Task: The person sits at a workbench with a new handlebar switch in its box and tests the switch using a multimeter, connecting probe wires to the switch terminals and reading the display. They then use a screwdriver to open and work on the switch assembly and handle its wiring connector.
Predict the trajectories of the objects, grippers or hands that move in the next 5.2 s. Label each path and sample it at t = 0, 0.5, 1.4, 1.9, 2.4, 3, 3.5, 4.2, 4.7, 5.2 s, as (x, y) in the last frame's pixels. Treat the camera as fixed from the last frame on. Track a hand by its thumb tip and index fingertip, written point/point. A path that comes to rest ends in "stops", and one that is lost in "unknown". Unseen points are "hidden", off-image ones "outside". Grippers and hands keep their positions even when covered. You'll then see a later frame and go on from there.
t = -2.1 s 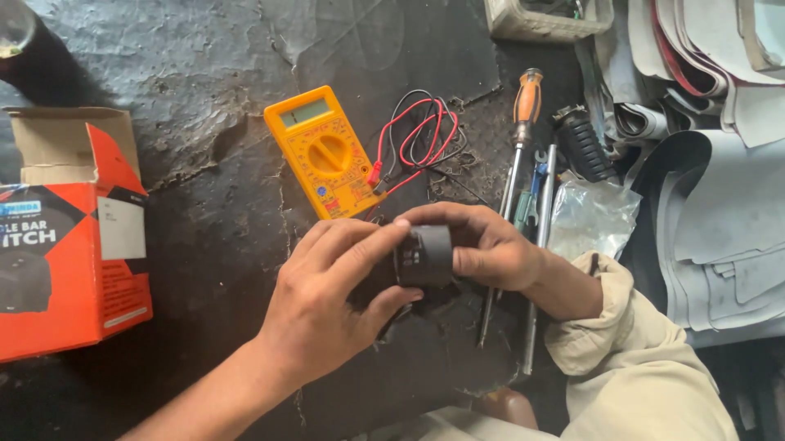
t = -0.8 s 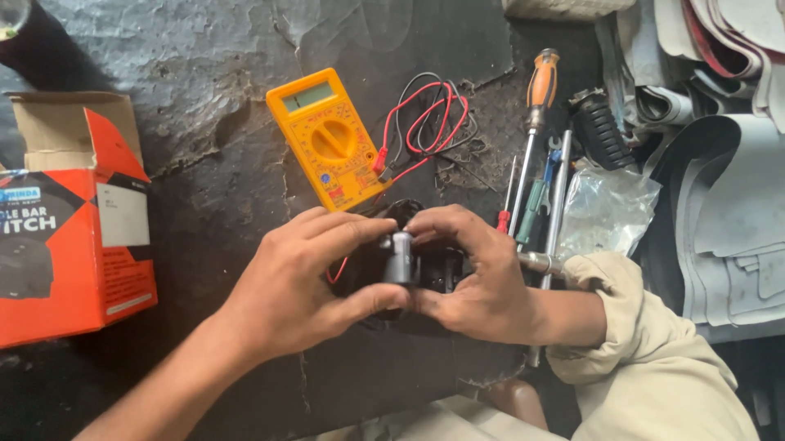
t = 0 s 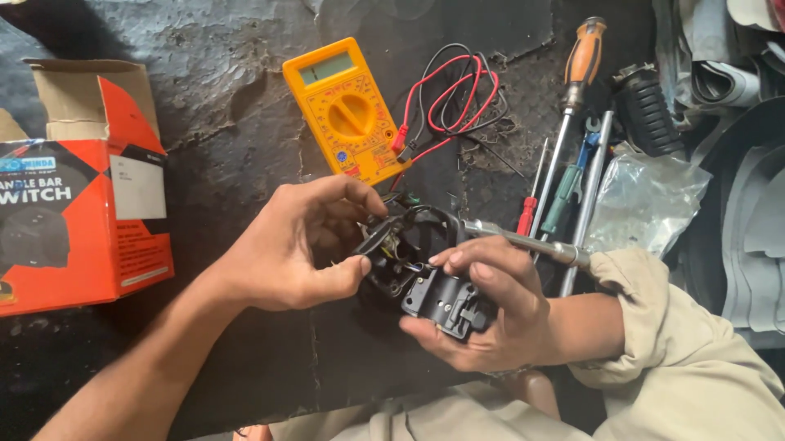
black handlebar switch assembly: (423, 276) (415, 282) (420, 284) (424, 282) (431, 294) (437, 288) (442, 284) (441, 289) (423, 307) (423, 307)
red multimeter probe lead: (464, 113) (464, 113) (467, 111) (467, 114) (467, 116) (462, 126) (467, 122) (459, 126) (465, 127) (461, 137)
left hand: (360, 265)/(377, 218) (360, 275)/(380, 221) (363, 297)/(363, 279) (375, 287)/(372, 271) (394, 267)/(405, 257) (389, 270)/(397, 255) (390, 290)/(406, 245) (394, 285)/(391, 269) (405, 288)/(390, 275) (396, 281)/(380, 272)
right hand: (411, 328)/(478, 264) (445, 273)/(446, 226) (419, 230)/(422, 216) (421, 235)/(409, 211) (415, 239)/(404, 223) (406, 235)/(406, 226) (410, 234)/(395, 218) (408, 242)/(396, 224) (414, 285)/(412, 257) (442, 253)/(447, 238)

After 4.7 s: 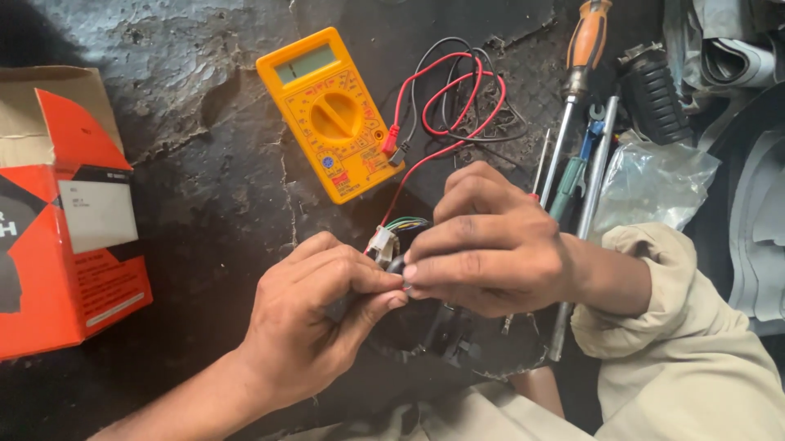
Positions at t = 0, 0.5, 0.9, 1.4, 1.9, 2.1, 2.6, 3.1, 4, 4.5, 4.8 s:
red multimeter probe lead: (464, 123) (460, 134) (461, 131) (454, 139) (449, 140) (451, 139) (444, 142) (440, 145) (456, 137) (460, 134) (465, 139)
black multimeter probe lead: (483, 118) (483, 118) (483, 118) (483, 118) (483, 118) (483, 118) (483, 118) (483, 118) (468, 131) (462, 142) (492, 117)
left hand: (402, 298)/(386, 286) (392, 292)/(375, 283) (397, 306)/(397, 286) (388, 303)/(382, 292) (392, 302)/(382, 292) (393, 300)/(384, 289) (395, 304)/(383, 297) (398, 303)/(386, 293) (359, 250)/(360, 240) (357, 258)/(376, 250) (351, 265)/(369, 246)
right hand: (412, 296)/(409, 269) (441, 261)/(446, 247) (436, 290)/(416, 279) (420, 293)/(414, 275) (434, 304)/(419, 272) (437, 293)/(420, 284) (418, 292)/(417, 279) (438, 268)/(423, 272) (513, 138)/(517, 115) (505, 167)/(515, 151) (608, 167)/(632, 144)

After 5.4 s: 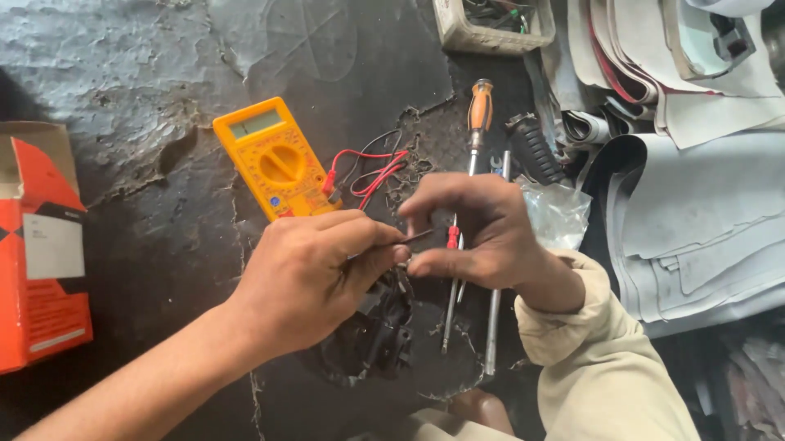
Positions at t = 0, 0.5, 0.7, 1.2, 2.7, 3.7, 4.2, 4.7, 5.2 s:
black handlebar switch assembly: (374, 328) (374, 328) (374, 328) (374, 328) (374, 328) (393, 343) stops
red multimeter probe lead: (374, 181) (388, 176) (386, 176) (382, 174) (381, 181) (394, 205) (389, 201) (389, 205) (383, 203)
black multimeter probe lead: (374, 159) (394, 149) (390, 154) (377, 171) (378, 174) (390, 220) (373, 212) (369, 217) (364, 218)
left hand: (400, 257)/(394, 246) (401, 260)/(395, 263) (402, 259)/(395, 261) (403, 263)/(393, 265) (408, 268)/(403, 256) (354, 311)/(336, 315) (352, 312)/(330, 327) (354, 311)/(331, 330) (352, 310)/(331, 320)
right hand: (416, 259)/(417, 223) (450, 236)/(467, 211) (437, 235)/(453, 207) (452, 221)/(446, 245) (443, 270)/(431, 217) (394, 341)/(389, 309) (401, 314)/(391, 301) (397, 331)/(391, 311) (399, 327)/(382, 308)

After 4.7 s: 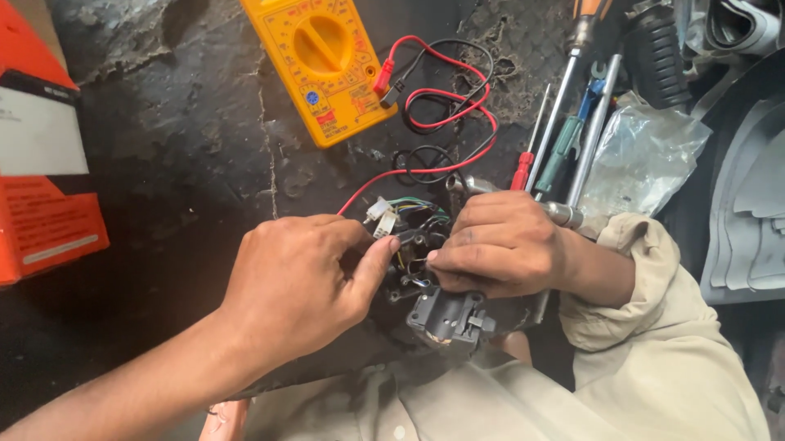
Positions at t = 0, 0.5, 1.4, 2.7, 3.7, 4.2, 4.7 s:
black handlebar switch assembly: (429, 288) (424, 287) (421, 288) (420, 288) (416, 279) stops
left hand: (389, 247)/(359, 261) (386, 246)/(361, 252) (363, 281)/(388, 258) (358, 289)/(380, 256) (351, 282)/(374, 247) (353, 286)/(379, 253) (367, 276)/(385, 255)
right hand: (434, 276)/(433, 255) (437, 272)/(423, 250) (441, 267)/(424, 245) (439, 267)/(420, 243) (434, 252)/(427, 239) (434, 258)/(427, 241) (435, 259)/(427, 243)

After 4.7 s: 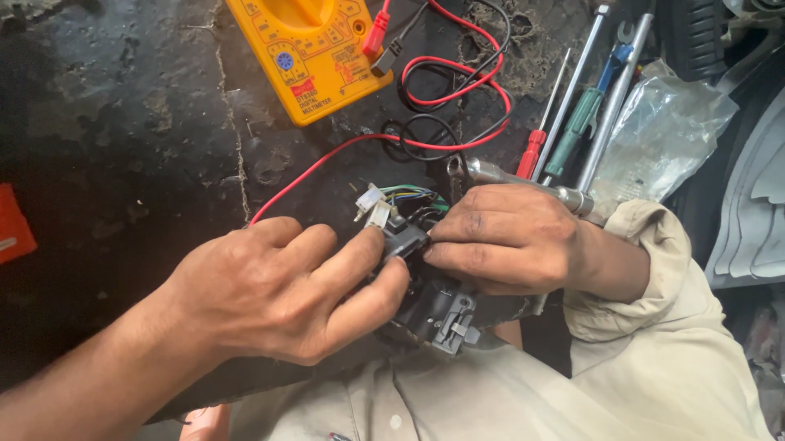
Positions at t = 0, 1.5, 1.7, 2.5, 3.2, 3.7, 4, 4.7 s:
black handlebar switch assembly: (423, 288) (405, 286) (405, 287) (414, 285) (424, 273) stops
red multimeter probe lead: (464, 93) (447, 100) (446, 103) (467, 114) (472, 116) (464, 115) (476, 122) (466, 121)
black multimeter probe lead: (429, 115) (419, 121) (417, 122) (432, 126) (448, 118) (450, 119) (446, 125) (443, 124)
left hand: (361, 280)/(382, 258) (341, 299)/(345, 269) (340, 297)/(343, 268) (371, 331)/(370, 314) (377, 277)/(398, 250) (360, 290)/(373, 264) (375, 291)/(406, 258) (379, 306)/(408, 269)
right hand: (439, 259)/(433, 243) (453, 284)/(410, 243) (464, 297)/(413, 241) (450, 277)/(417, 241) (451, 271)/(434, 239) (454, 275)/(435, 242) stops

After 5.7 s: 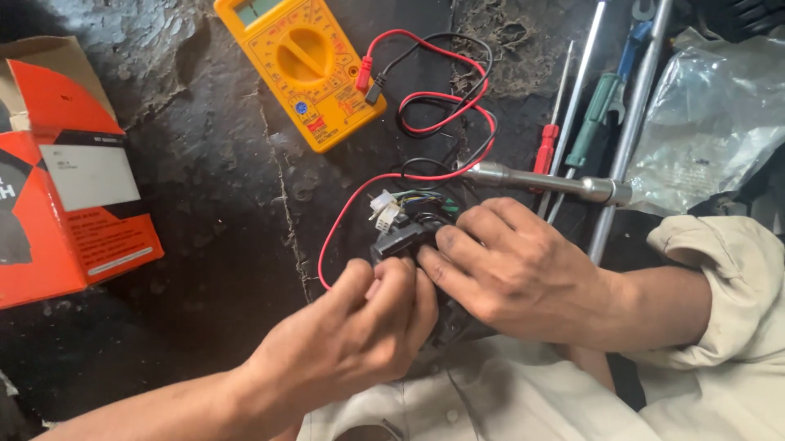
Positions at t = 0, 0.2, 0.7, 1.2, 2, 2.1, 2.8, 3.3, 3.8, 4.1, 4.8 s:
black handlebar switch assembly: (415, 255) (414, 249) (424, 252) (416, 255) (427, 269) (429, 270) (430, 258) (427, 254) (421, 269) stops
red multimeter probe lead: (451, 129) (446, 131) (444, 127) (441, 131) (448, 140) (452, 140) (449, 137) (450, 137) (442, 139) (446, 139) (440, 141)
left hand: (379, 294)/(400, 270) (392, 306)/(401, 271) (390, 327)/(407, 273) (387, 317)/(405, 271) (387, 316)/(402, 274) (394, 317)/(405, 273) (399, 318)/(408, 276) (393, 324)/(399, 288) (392, 322)/(391, 293) (397, 320)/(396, 291) (343, 346)/(376, 297)
right hand: (460, 284)/(431, 243) (454, 279)/(428, 244) (457, 273)/(445, 247) (446, 273)/(431, 246) (443, 258)/(465, 254) (443, 259)/(465, 253) (451, 263)/(467, 256) (448, 260)/(466, 253) (445, 266)/(465, 255) (443, 259)/(465, 249) (443, 258)/(464, 255)

